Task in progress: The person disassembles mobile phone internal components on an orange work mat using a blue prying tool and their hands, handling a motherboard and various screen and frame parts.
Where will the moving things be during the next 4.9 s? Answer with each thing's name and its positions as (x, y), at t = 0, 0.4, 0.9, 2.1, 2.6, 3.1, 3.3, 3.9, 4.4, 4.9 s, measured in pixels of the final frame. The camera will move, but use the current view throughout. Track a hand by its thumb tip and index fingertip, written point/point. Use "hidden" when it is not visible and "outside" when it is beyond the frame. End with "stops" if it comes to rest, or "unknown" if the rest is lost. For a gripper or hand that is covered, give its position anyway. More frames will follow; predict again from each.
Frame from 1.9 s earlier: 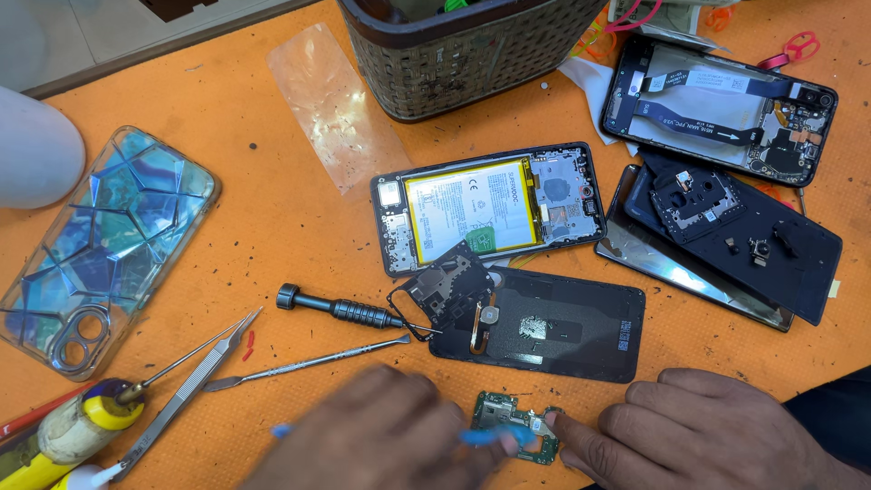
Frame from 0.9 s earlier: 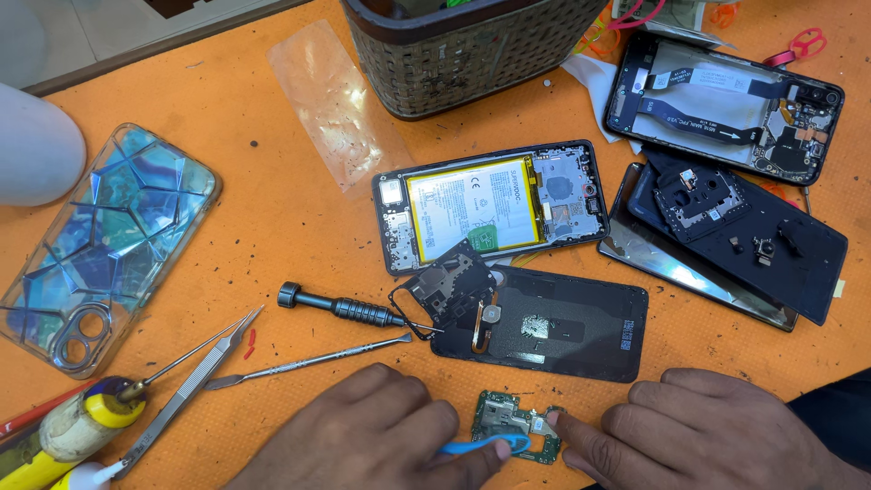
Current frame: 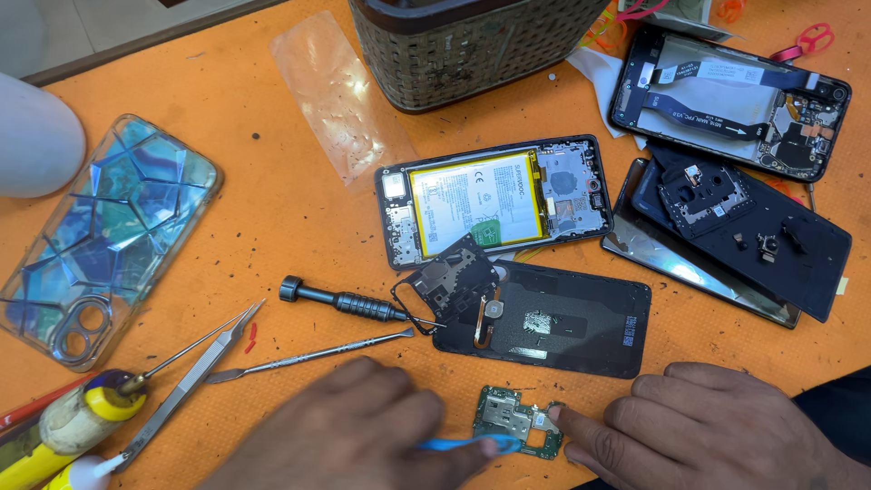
blue toothbrush: (441, 445) (453, 440) (448, 413) (481, 428) (421, 399) (417, 393) (428, 405) (442, 421) (471, 429) (468, 427)
left hand: (459, 481)/(483, 458) (451, 477)/(486, 455) (444, 462)/(479, 429) (461, 460)/(505, 430) (408, 445)/(460, 404) (413, 435)/(465, 385) (427, 455)/(474, 415) (448, 461)/(487, 422) (455, 459)/(501, 430) (467, 445)/(497, 423)
right hand: (599, 467)/(568, 420) (601, 466)/(569, 421) (603, 461)/(571, 422) (597, 467)/(570, 417) (587, 470)/(572, 417) (565, 462)/(566, 414) (575, 448)/(576, 424) (561, 456)/(567, 388) (561, 458)/(564, 391) (563, 467)/(567, 398)

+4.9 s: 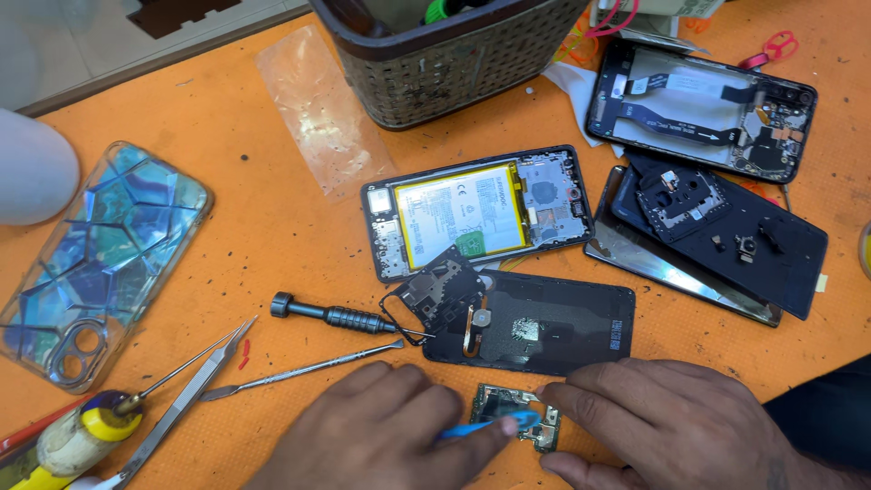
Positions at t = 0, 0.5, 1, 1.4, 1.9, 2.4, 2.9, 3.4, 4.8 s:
blue toothbrush: (460, 431) (454, 423) (445, 408) (456, 410) (456, 433) (449, 452) (452, 446) (429, 418) (464, 409)
left hand: (459, 450)/(489, 426) (466, 452)/(483, 428) (462, 439)/(483, 416) (466, 442)/(468, 422) (444, 460)/(489, 431) (442, 470)/(487, 445) (465, 470)/(483, 452) (450, 452)/(470, 427) (474, 447)/(504, 424)
right hand: (556, 469)/(558, 400) (562, 468)/(564, 399) (564, 470)/(564, 398) (562, 467)/(563, 400) (562, 467)/(563, 398) (563, 464)/(562, 395) (564, 471)/(562, 400) (566, 471)/(564, 401) (586, 477)/(558, 436)

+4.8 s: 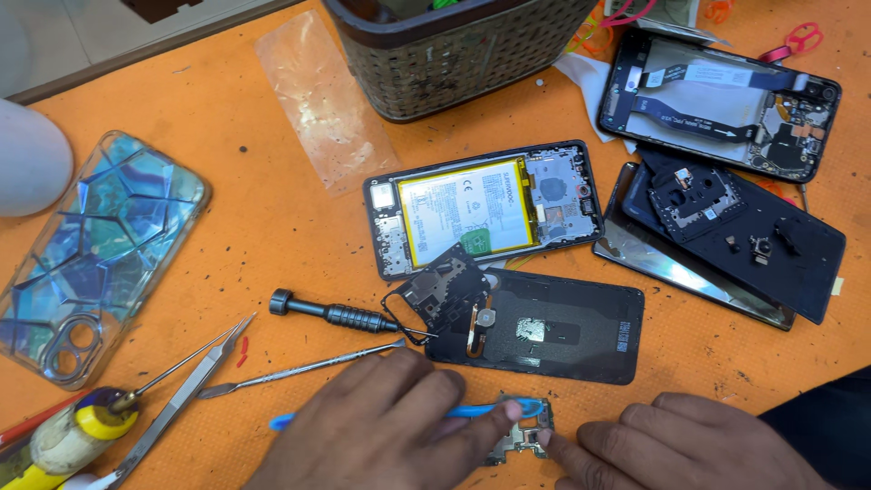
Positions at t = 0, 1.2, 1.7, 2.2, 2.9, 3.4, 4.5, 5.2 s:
blue toothbrush: (463, 411) (497, 459) (471, 455) (458, 459) (427, 448) (450, 426) (457, 420) (423, 424)
left hand: (473, 450)/(503, 427) (485, 475)/(518, 446) (460, 469)/(506, 445) (454, 469)/(489, 457) (417, 482)/(460, 445) (447, 460)/(486, 426) (441, 462)/(486, 422) (431, 465)/(469, 429)
right hand: (585, 479)/(558, 438) (566, 473)/(545, 411) stops

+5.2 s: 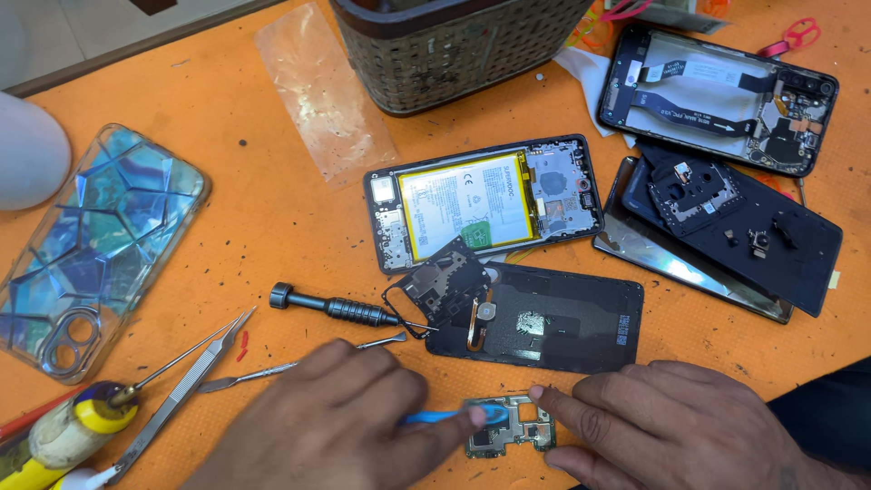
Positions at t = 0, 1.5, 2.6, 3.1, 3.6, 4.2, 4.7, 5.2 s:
blue toothbrush: (427, 418) (446, 406) (476, 417) (344, 419) outside stops
green phone motherboard: (510, 423) (511, 426) (518, 426) (505, 424) (531, 449) (462, 416) (474, 453) (474, 453)
phone frame with yellow-edged battery: (482, 203) (482, 203) (482, 203) (482, 203) (482, 203) (482, 203) (482, 203) (509, 224)
black plastic motherboard cover: (440, 284) (440, 284) (440, 284) (440, 284) (440, 284) (440, 284) (440, 284) (459, 301)
black precision screwdriver: (343, 309) (343, 309) (343, 309) (343, 309) (343, 309) (343, 309) (343, 309) (357, 320)
left hand: (433, 458)/(472, 423) (447, 457)/(477, 418) (470, 453)/(494, 406) (334, 464)/(385, 412) (482, 461)/(498, 422) (422, 433)/(427, 388) (415, 428)/(400, 373) (451, 368)/(426, 303)
right hand: (570, 465)/(549, 404) (562, 464)/(562, 421) (557, 465)/(561, 427) (549, 464)/(548, 418) (574, 462)/(574, 439) (870, 177)/outside (702, 253)/(747, 162) (528, 292)/(493, 166)

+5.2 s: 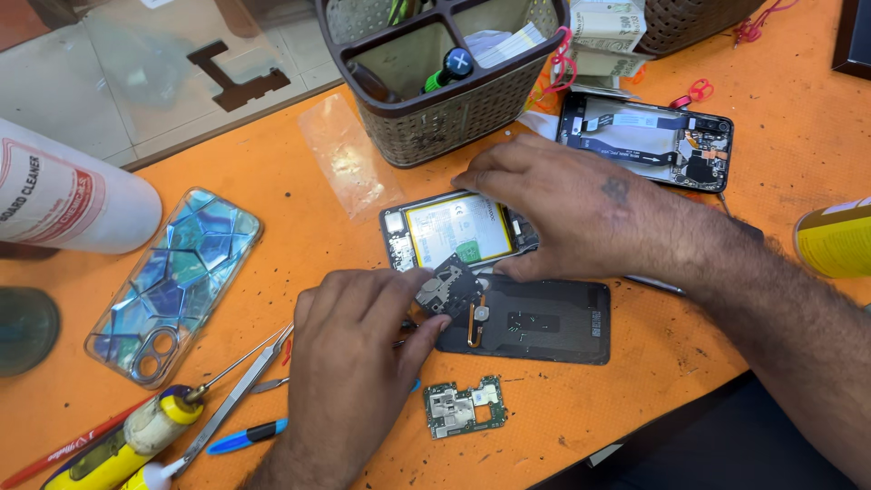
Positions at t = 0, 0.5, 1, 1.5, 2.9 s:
green phone motherboard: (464, 407) (464, 407) (464, 407) (464, 407) (445, 412)
phone frame with yellow-edged battery: (483, 227) (507, 208) (571, 196) (697, 191) (566, 375)
black phone back cover with fingerprint sensor: (524, 320) (509, 333) (511, 330) (505, 315) (418, 225)
black plastic motherboard cover: (446, 290) (422, 282) (416, 244) (390, 242) (311, 212)
black precision screwdriver: (367, 307) (377, 313) (328, 286) (321, 289) (299, 239)
left hand: (440, 327)/(418, 274) (408, 313)/(393, 280) (459, 364)/(475, 284) (447, 345)/(504, 286) (433, 443)/(423, 401)
right hand: (498, 272)/(463, 177) (523, 265)/(500, 151) (586, 260)/(578, 131) (741, 267)/(748, 116) (615, 369)/(544, 329)

